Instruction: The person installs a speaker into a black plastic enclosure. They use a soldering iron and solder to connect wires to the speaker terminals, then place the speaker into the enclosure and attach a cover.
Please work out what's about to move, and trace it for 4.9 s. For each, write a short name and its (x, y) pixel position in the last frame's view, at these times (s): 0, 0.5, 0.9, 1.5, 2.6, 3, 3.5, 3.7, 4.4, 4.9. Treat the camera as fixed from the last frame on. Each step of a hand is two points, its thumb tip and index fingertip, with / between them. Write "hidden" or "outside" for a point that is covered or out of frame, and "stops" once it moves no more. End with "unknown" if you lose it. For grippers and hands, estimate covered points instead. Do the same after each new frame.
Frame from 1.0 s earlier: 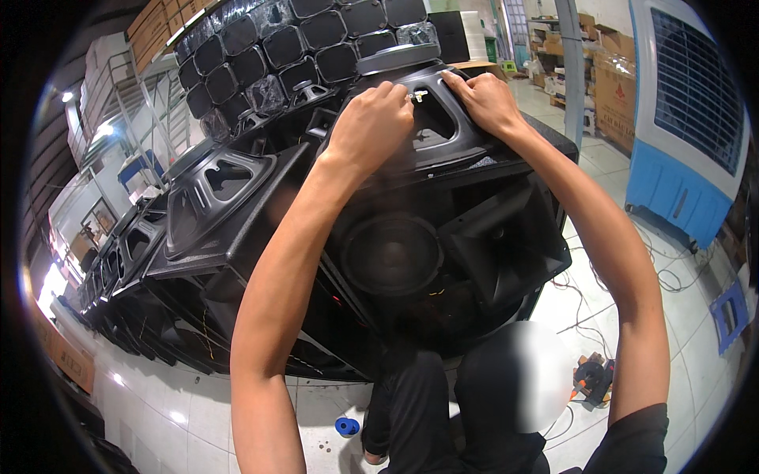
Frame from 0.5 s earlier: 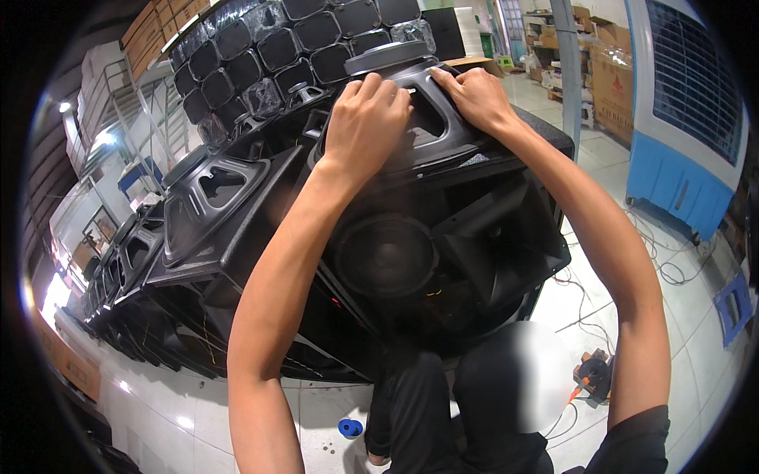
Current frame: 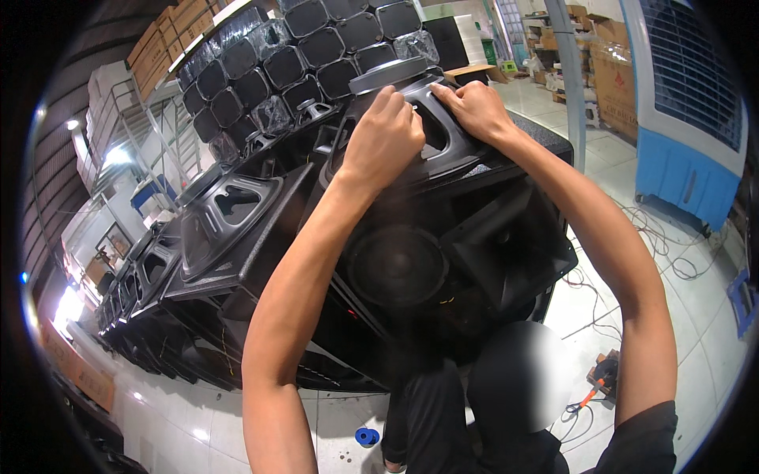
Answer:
large black speaker driver with silver magnet: (401, 124) (397, 128) (398, 127) (411, 144) (442, 413) (446, 451) (441, 447) (432, 450) (444, 447) (454, 445)
left hand: (408, 125)/(404, 118) (372, 151)/(361, 145) (367, 145)/(357, 151) (331, 131)/(336, 153) (345, 364)/(358, 370) (356, 424)/(364, 425) (349, 437)/(353, 436) (338, 432)/(345, 432) (356, 452)/(372, 441) (348, 455)/(364, 446)
right hand: (430, 86)/(458, 112) (436, 86)/(459, 112) (435, 78)/(455, 96) (456, 77)/(468, 101) (583, 330)/(600, 351) (511, 400)/(532, 423) (493, 432)/(523, 448) (489, 420)/(510, 439) (502, 436)/(533, 450) (580, 403)/(567, 414)

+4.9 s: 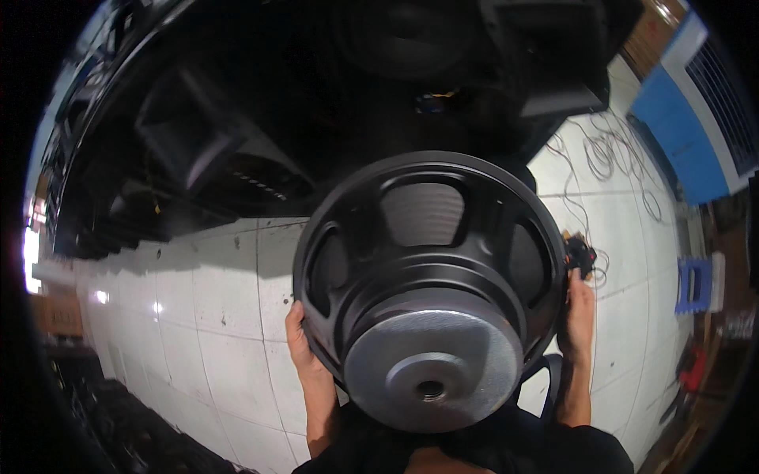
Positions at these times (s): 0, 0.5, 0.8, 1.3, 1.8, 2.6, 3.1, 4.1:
large black speaker driver with silver magnet: (432, 292) (425, 292) (426, 290) (429, 291) (431, 291) (429, 290) (429, 288) (415, 263)
left hand: (296, 303)/(314, 288) (290, 305)/(307, 291) (291, 307)/(309, 290) (290, 308)/(308, 286) (277, 285)/(277, 259) (450, 160)/(423, 190) (449, 160)/(424, 189) (263, 259)/(294, 253)
right hand: (576, 272)/(558, 281) (566, 286)/(541, 278) (567, 285)/(542, 276) (568, 307)/(526, 292) (529, 350)/(492, 339) (535, 346)/(496, 336) (537, 345)/(496, 334) (524, 134)/(512, 175)

